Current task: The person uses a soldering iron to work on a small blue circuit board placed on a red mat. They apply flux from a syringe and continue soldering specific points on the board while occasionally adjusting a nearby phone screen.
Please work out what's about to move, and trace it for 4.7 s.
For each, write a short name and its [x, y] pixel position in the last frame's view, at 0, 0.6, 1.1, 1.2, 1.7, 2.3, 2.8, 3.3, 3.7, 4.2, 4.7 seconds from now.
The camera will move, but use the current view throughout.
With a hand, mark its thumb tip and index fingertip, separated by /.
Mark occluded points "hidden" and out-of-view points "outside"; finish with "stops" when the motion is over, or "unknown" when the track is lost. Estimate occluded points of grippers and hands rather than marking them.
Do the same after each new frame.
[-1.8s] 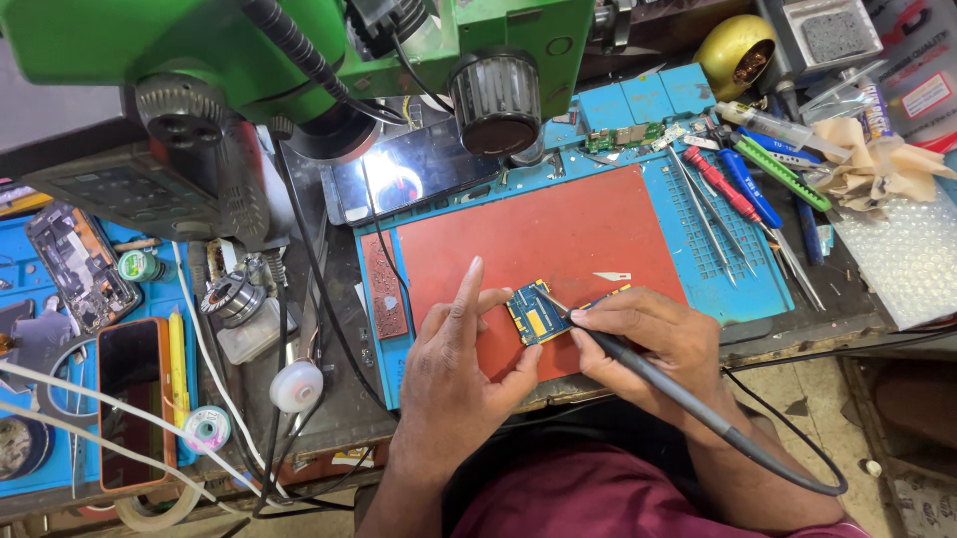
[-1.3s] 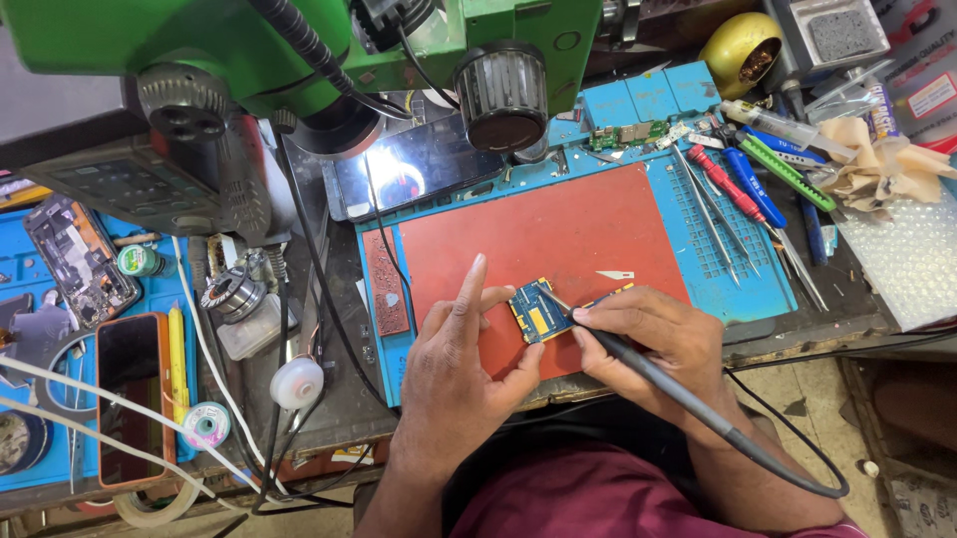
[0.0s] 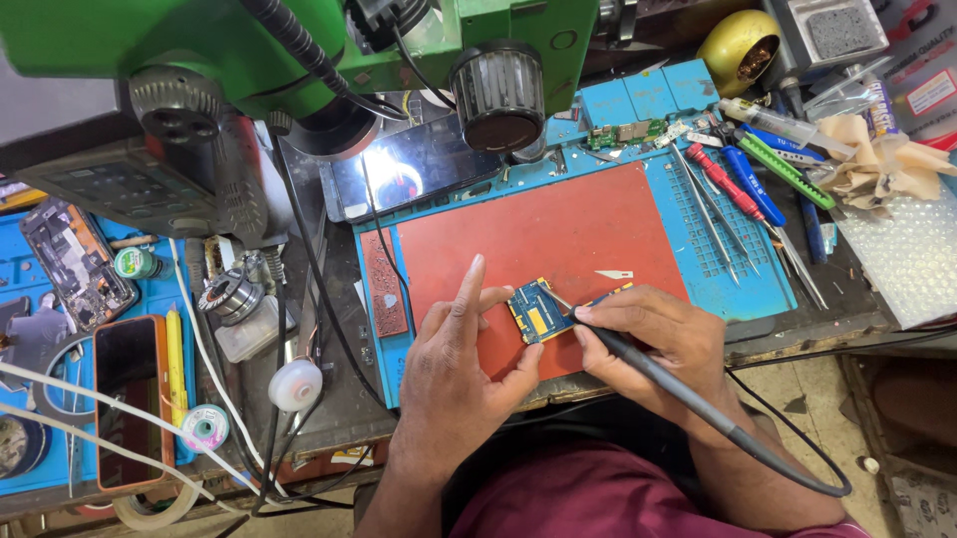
black-handled soldering iron: [658, 377] [660, 380] [658, 380] [656, 378] [658, 379] [658, 376] [660, 380] [663, 386] [664, 387] [668, 390] [688, 383]
right hand: [580, 335]/[584, 309] [581, 341]/[585, 312] [580, 344]/[579, 317] [578, 342]/[576, 315] [576, 337]/[574, 312] [577, 337]/[577, 312] [579, 337]/[578, 314] [585, 341]/[581, 321] [585, 344]/[584, 324] [588, 344]/[585, 327] [601, 342]/[601, 322]

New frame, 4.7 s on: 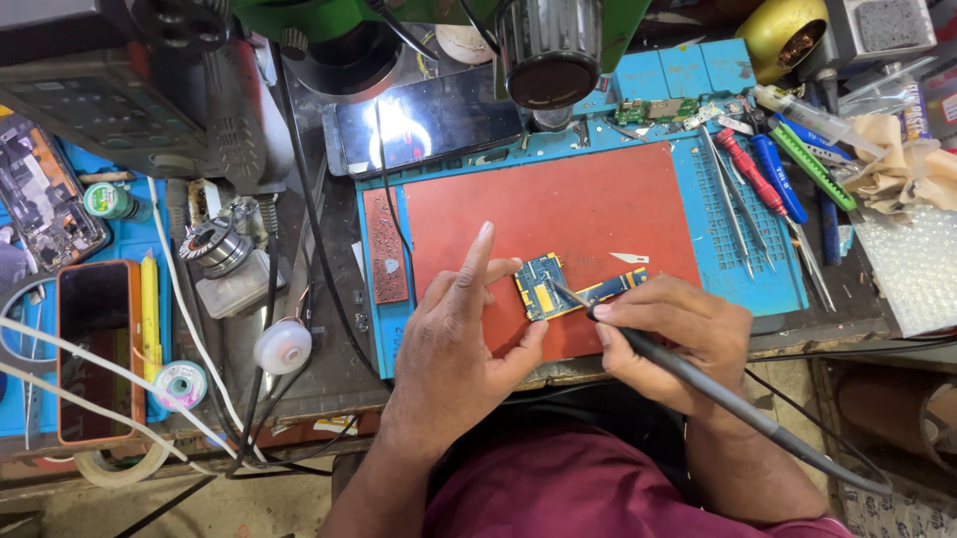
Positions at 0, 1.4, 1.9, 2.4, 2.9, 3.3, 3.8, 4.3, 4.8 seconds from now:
black-handled soldering iron: [689, 375] [684, 371] [679, 369] [679, 369] [694, 390] [698, 396] [703, 399] [709, 405] [712, 370]
right hand: [603, 327]/[607, 307] [597, 323]/[600, 303] [595, 323]/[596, 302] [595, 325]/[596, 304] [607, 340]/[607, 319] [608, 347]/[608, 324] [614, 348]/[611, 329] [615, 354]/[614, 335] [626, 340]/[637, 311]

